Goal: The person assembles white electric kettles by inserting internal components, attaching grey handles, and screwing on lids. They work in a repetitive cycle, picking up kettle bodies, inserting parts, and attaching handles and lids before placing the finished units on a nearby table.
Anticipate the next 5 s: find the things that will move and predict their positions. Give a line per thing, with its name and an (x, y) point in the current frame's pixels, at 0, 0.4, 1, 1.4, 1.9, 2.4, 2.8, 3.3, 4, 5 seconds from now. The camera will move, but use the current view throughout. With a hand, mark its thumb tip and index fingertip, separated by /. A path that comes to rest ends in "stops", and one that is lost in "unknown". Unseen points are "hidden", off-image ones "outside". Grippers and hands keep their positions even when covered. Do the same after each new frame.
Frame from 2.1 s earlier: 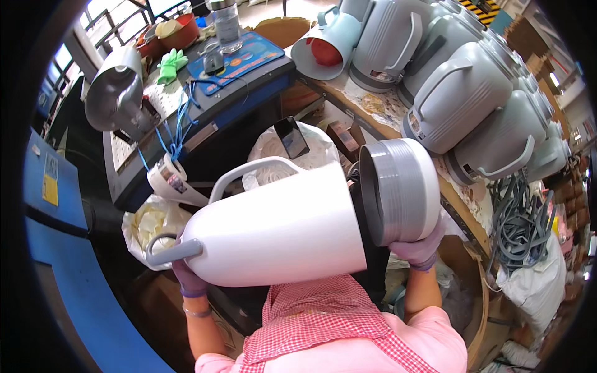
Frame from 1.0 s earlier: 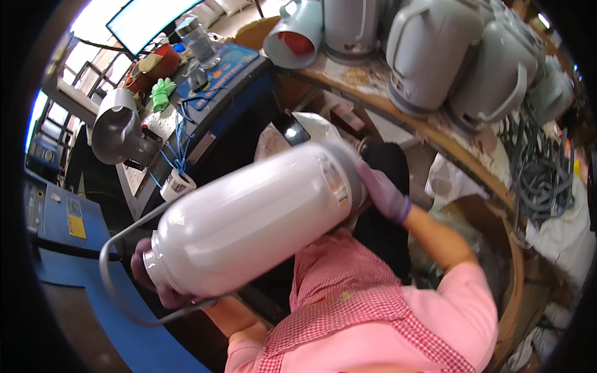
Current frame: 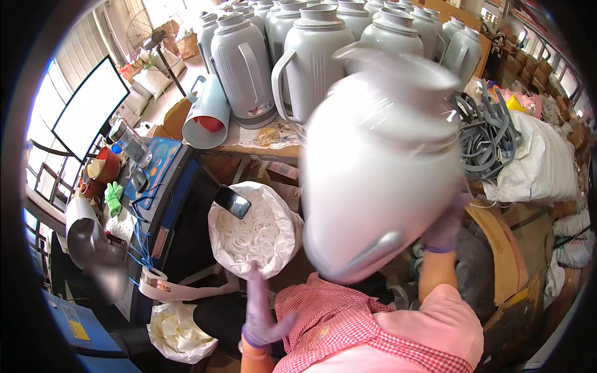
white kettle body with grey carry handle: (378, 168) (424, 144) (261, 207) (257, 212) (251, 217) (259, 203) (273, 189) (374, 136) (457, 78) (370, 79)
grey and white screw-on base: hidden hidden (337, 256) (339, 258) (340, 259) (342, 261) hidden hidden (417, 129) (356, 134)
grey U-shaped handle: hidden hidden hidden hidden (400, 100) (536, 57) (531, 116) (523, 123) stops
white kettle with grey handle and base: (312, 65) (312, 65) (312, 65) (312, 65) (312, 65) (312, 65) (312, 65) (312, 65) (312, 65) (293, 73)
white kettle with grey handle and base: (390, 37) (390, 37) (390, 37) (390, 37) (390, 37) (390, 37) (390, 37) (390, 37) (390, 37) (418, 67)
left hand: (293, 312)/(259, 268) (347, 277)/(279, 209) (276, 249)/(252, 226) (279, 259)/(258, 239) (289, 255)/(261, 234) (292, 248)/(260, 225) (310, 248)/(276, 220) (372, 256)/(319, 182) (305, 194)/(273, 161) (308, 144)/(269, 116)
right hand: (473, 187)/(439, 170) (499, 187)/(466, 163) (424, 76)/(422, 76) (452, 70)/(450, 74) (402, 86)/(401, 83) (525, 86)/(524, 77) (518, 123)/(520, 106) (447, 187)/(435, 173) (474, 128)/(482, 132) (419, 115)/(419, 107)

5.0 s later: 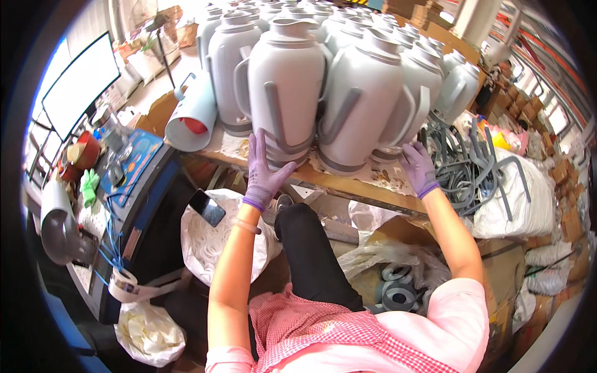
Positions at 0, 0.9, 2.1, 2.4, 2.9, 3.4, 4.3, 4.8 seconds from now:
white kettle body: hidden outside (217, 338) (239, 334) (224, 330) (166, 338) (181, 301) (191, 295)
white kettle with grey handle and base: (412, 103) hidden hidden (294, 198) (294, 198) hidden hidden hidden
white spoked plastic insert: hidden hidden (186, 303) (224, 294) (204, 301) hidden hidden hidden
white sealing ring: hidden hidden hidden hidden hidden hidden (187, 266) (206, 294)
left hand: (289, 166)/(253, 133) outside (197, 332)/(184, 283) (249, 313)/(229, 265) (227, 326)/(217, 278) (174, 372)/(138, 330) (210, 306)/(169, 291) (225, 295)/(185, 280)
right hand: (404, 149)/(404, 140) (254, 254)/(249, 253) (246, 310)/(206, 268) (243, 323)/(236, 300) (179, 270)/(182, 274) (157, 123)/(161, 117) (202, 284)/(183, 273) (221, 297)/(210, 291)

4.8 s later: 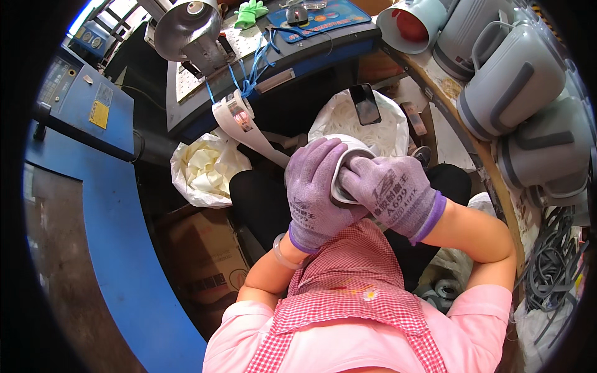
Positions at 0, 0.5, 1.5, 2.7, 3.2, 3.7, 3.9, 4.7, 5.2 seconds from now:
white kettle body: (343, 168) (340, 170) (320, 169) (335, 193) (338, 184) (343, 177) (341, 181) (342, 180) (320, 176)
white sealing ring: (345, 177) (358, 187) (332, 188) hidden hidden hidden hidden hidden hidden
printed label sticker: hidden hidden hidden (236, 119) (243, 117) (367, 128) (357, 134) (361, 138) (343, 119)
left hand: (369, 192)/(347, 147) (370, 202)/(351, 154) (350, 207)/(328, 159) (337, 239)/(303, 213) (336, 238)/(304, 207) (337, 239)/(303, 207) (335, 241)/(301, 209) (333, 241)/(299, 209) (277, 233)/(266, 207)
right hand: (359, 191)/(352, 177) (375, 210)/(371, 197) (372, 173)/(368, 132) (265, 140)/(260, 133) (251, 123)/(249, 117) (382, 128)/(382, 132) (373, 133)/(374, 137) (376, 135)/(382, 131) (388, 114)/(384, 87)

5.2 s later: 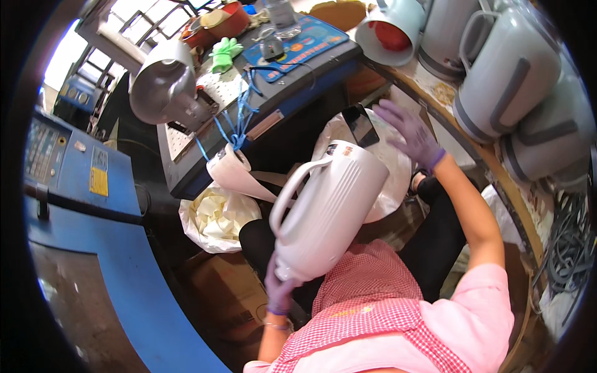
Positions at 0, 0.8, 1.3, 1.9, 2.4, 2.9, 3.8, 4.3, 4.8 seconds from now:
white kettle body: (328, 213) (360, 231) (272, 230) (210, 20) (170, 74) (133, 97) (173, 77) (164, 82) (164, 82)
white kettle body: (163, 84) (163, 84) (163, 84) (126, 102) (166, 239) (173, 247) (390, 187) (368, 206) (372, 272)
left hand: (295, 277)/(280, 251) (229, 195)/(238, 150) (149, 205)/(157, 166) (127, 134)/(126, 132) (207, 283)/(191, 282) (223, 287)/(198, 286) (161, 107)/(156, 98) (153, 139)/(145, 123) (341, 237)/(347, 177)
right hand: (385, 140)/(376, 113) (377, 251)/(358, 227) (374, 210)/(358, 187) (274, 4)/(276, 4) (186, 44)/(174, 42) (173, 125)/(154, 95) (428, 207)/(406, 169) (406, 228)/(388, 180) (375, 287)/(385, 223)

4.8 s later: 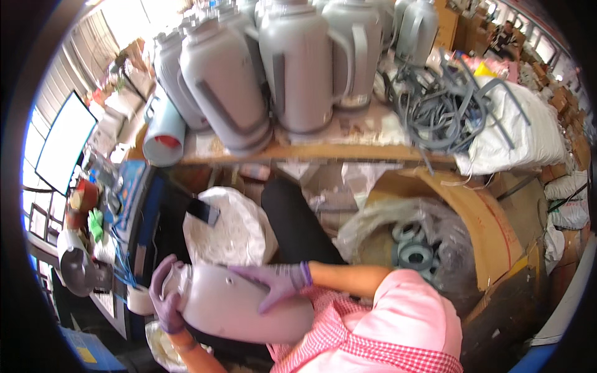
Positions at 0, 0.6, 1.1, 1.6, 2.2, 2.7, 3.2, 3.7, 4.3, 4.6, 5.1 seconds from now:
white kettle body: (241, 303) (214, 312) (155, 339) (160, 310) (215, 298) (190, 292) (217, 311) (180, 278) (179, 292) (203, 289) (206, 289)
grey and white screw-on base: hidden (404, 229) (412, 231) (289, 306) (236, 240) (241, 193) (246, 289) (233, 230) (252, 256) (247, 265) (254, 261)
left hand: (175, 293)/(171, 258) (148, 355)/(126, 323) outside (149, 364)/(142, 351) (175, 338)/(176, 324) (167, 363)/(143, 348) (195, 311)/(200, 297) (149, 330)/(140, 320) (168, 362)/(133, 337) (191, 320)/(170, 307) (192, 315)/(168, 304)
right hand: (262, 311)/(230, 265) (402, 228)/(410, 232) (405, 231)/(406, 209) (311, 309)/(291, 298) (267, 280)/(236, 236) (258, 209)/(251, 210) (271, 291)/(258, 302) (268, 278)/(226, 223) (285, 182)/(279, 167) (438, 156)/(437, 137) (444, 142)/(446, 130)

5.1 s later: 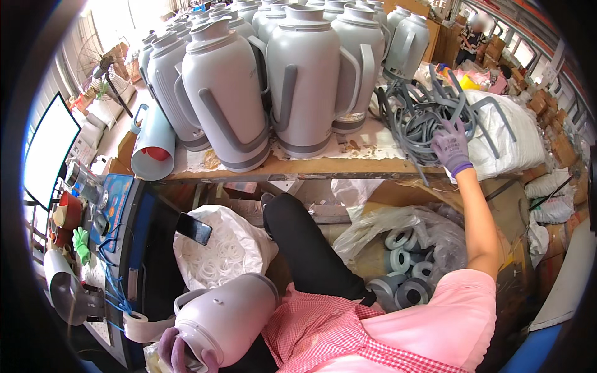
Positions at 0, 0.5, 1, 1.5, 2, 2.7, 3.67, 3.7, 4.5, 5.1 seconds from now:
white kettle body: (226, 320) (230, 336) (249, 317) (225, 358) (235, 355) (278, 341) (221, 324) (207, 308) (462, 37) (408, 37)
grey and white screw-on base: (267, 284) (266, 303) (251, 313) (235, 322) hidden hidden (299, 311) (294, 312) (401, 57) (396, 73)
grey U-shaped handle: hidden (432, 110) (212, 275) (153, 208) (165, 297) (216, 269) outside outside (401, 54) (382, 50)
left hand: (208, 347)/(180, 338) (220, 352)/(191, 344) (257, 323)/(233, 312) outside (284, 371)/outside (248, 336)/(241, 315) (152, 332)/(163, 326) (163, 330)/(172, 323) (171, 327)/(170, 304) (173, 346)/(162, 327)
right hand: (433, 156)/(434, 144) (427, 124)/(426, 117) (270, 325)/(260, 315) (199, 252)/(186, 255) (204, 296)/(209, 305) (260, 251)/(262, 277) (238, 256)/(224, 274) (248, 244)/(226, 261) (482, 73)/(476, 68) (414, 54)/(418, 59)

